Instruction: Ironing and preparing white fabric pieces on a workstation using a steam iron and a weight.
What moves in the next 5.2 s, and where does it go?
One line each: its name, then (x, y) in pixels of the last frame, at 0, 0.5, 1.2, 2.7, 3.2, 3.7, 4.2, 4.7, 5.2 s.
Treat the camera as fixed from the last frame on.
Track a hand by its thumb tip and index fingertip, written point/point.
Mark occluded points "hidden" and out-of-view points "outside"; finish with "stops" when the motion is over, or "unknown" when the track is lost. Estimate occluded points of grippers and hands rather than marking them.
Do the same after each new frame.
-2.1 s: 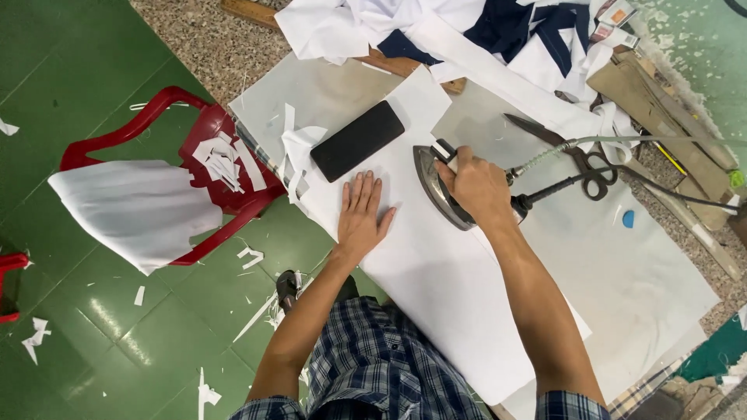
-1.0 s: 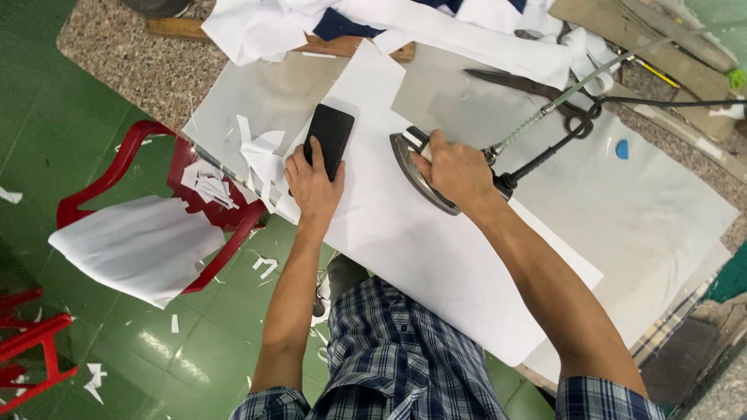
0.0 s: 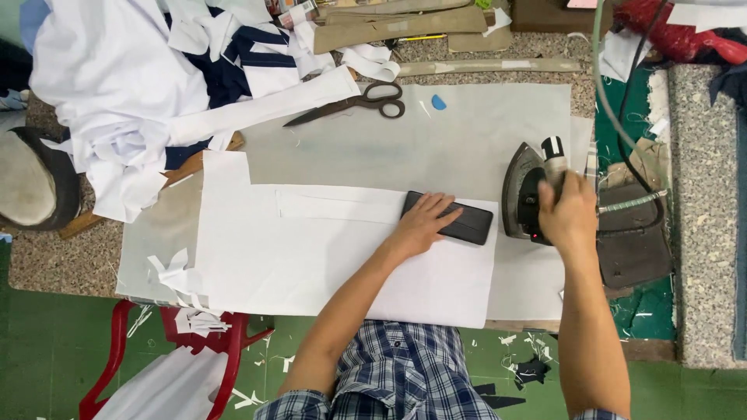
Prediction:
black rectangular weight: (448, 218) (340, 177) (338, 151) (340, 162) stops
small white fabric piece: hidden hidden hidden (391, 281) (330, 235) (299, 211) stops
small white fabric piece: hidden hidden hidden (387, 288) (381, 269) (376, 218) (415, 204) stops
left hand: (443, 235)/(461, 211) (354, 193)/(348, 164) (358, 168)/(346, 140) (378, 286)/(374, 266) (327, 241)/(325, 229) (312, 247)/(306, 232) (353, 250)/(353, 233) (435, 256)/(415, 224) (459, 257)/(446, 228)
right hand: (543, 186)/(567, 173) (468, 139)/(474, 129) (495, 41)/(496, 41) (400, 278)/(408, 292) (394, 258)/(400, 261) (382, 217)/(398, 208) (532, 219)/(538, 212) (530, 190)/(551, 171) (538, 201)/(544, 195)

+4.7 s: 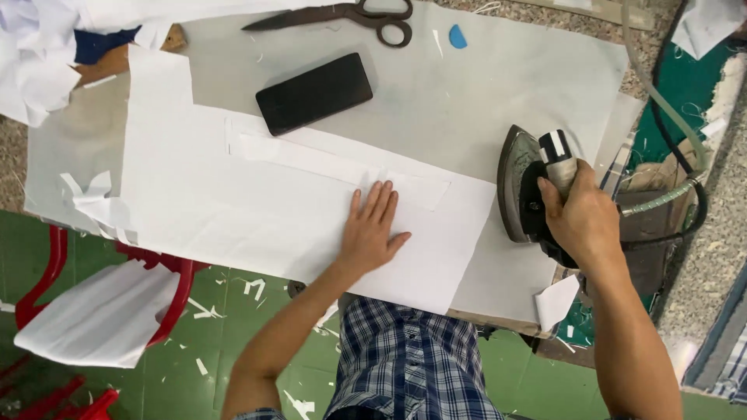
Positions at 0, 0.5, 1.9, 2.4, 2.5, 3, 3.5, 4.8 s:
steam iron: (539, 190) (543, 203) (493, 213) (494, 213) (494, 213) (487, 207) (478, 202) (478, 204)
left hand: (411, 233)/(396, 191) (439, 241)/(431, 204) (447, 233)/(438, 194) (447, 237)/(433, 197) stops
right hand: (545, 183)/(577, 163) (551, 202)/(558, 192) (481, 219)/(505, 201) (481, 216)/(507, 204) (482, 216)/(507, 204) (477, 212)/(499, 195) (466, 207)/(490, 188) (468, 212)/(493, 189)

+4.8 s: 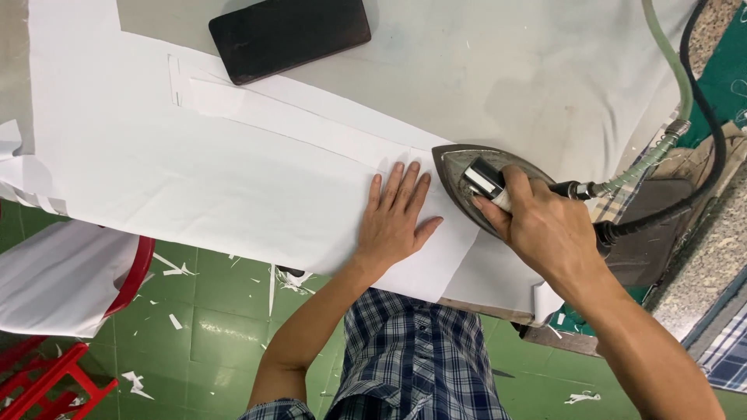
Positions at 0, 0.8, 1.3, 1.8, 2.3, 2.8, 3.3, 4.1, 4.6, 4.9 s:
steam iron: (490, 192) (430, 164) (439, 175) (433, 179) (431, 189) (453, 199) (431, 187) (453, 205) (456, 211) (461, 211)
black rectangular weight: (291, 36) (291, 36) (291, 36) (287, 87) (194, 182) stops
left hand: (444, 219)/(429, 174) (488, 232)/(456, 226) (330, 68)/(280, 11) (308, 119)/(284, 70) (224, 192)/(183, 177) (226, 191)/(183, 173) (225, 190)/(181, 173) (226, 191)/(183, 172) stops
right hand: (479, 202)/(511, 176) (410, 176)/(426, 141) (407, 169)/(444, 156) (406, 168)/(448, 156) (410, 178)/(434, 144) (429, 183)/(468, 179) (410, 182)/(446, 161) (432, 186)/(468, 177) (437, 194)/(472, 186) (434, 198)/(467, 190)

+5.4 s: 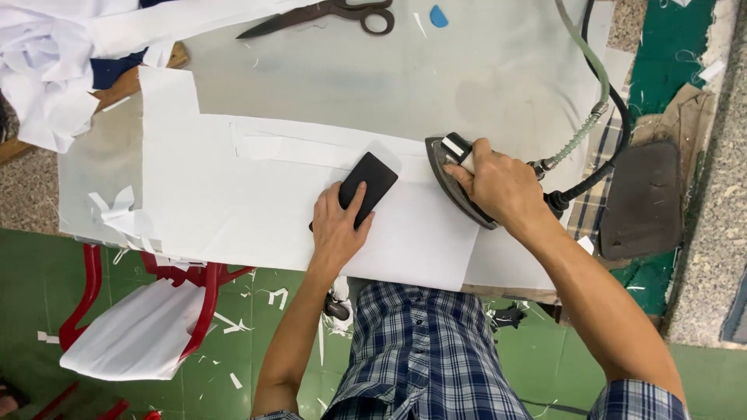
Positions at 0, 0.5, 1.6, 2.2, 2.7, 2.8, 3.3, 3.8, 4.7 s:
steam iron: (469, 178) (481, 186) (539, 199) (473, 130) (316, 136) (306, 135) (297, 133) (287, 132) (289, 132)
black rectangular weight: (360, 191) (368, 189) (445, 165) (434, 168) stops
left hand: (371, 211)/(365, 182) (379, 208)/(375, 178) (453, 196)/(439, 160) (289, 176)/(261, 152) (269, 167)/(246, 137) stops
right hand: (450, 168)/(481, 164) (465, 177)/(497, 175) (548, 197)/(572, 178) (479, 130)/(508, 95) (304, 148)/(314, 112) (295, 146)/(302, 112) (283, 144)/(294, 112) (272, 144)/(281, 115) (275, 145)/(282, 116)

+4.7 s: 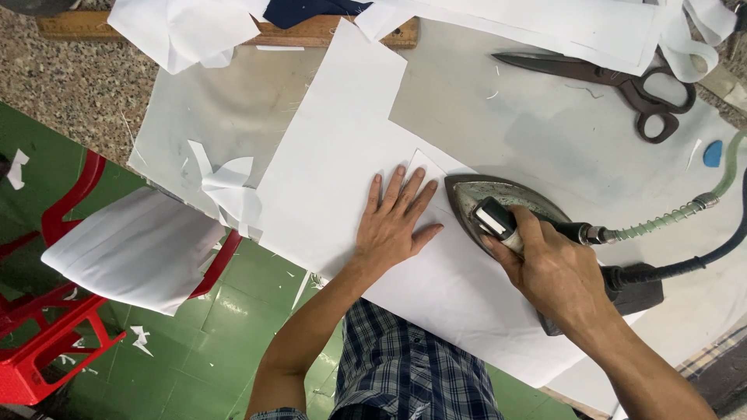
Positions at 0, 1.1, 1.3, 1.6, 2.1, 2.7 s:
steam iron: (502, 222) (490, 209) (490, 208) (487, 205) (477, 196) (473, 219)
left hand: (444, 226)/(437, 181) (431, 208)/(419, 165) (432, 207)/(418, 164) (432, 206)/(418, 163) (430, 212)/(417, 173) (427, 217)/(412, 178)
right hand: (492, 241)/(513, 209) (472, 225)/(502, 200) (473, 224)/(504, 199) (468, 220)/(502, 197) (459, 204)/(495, 187) (516, 278)/(515, 240)

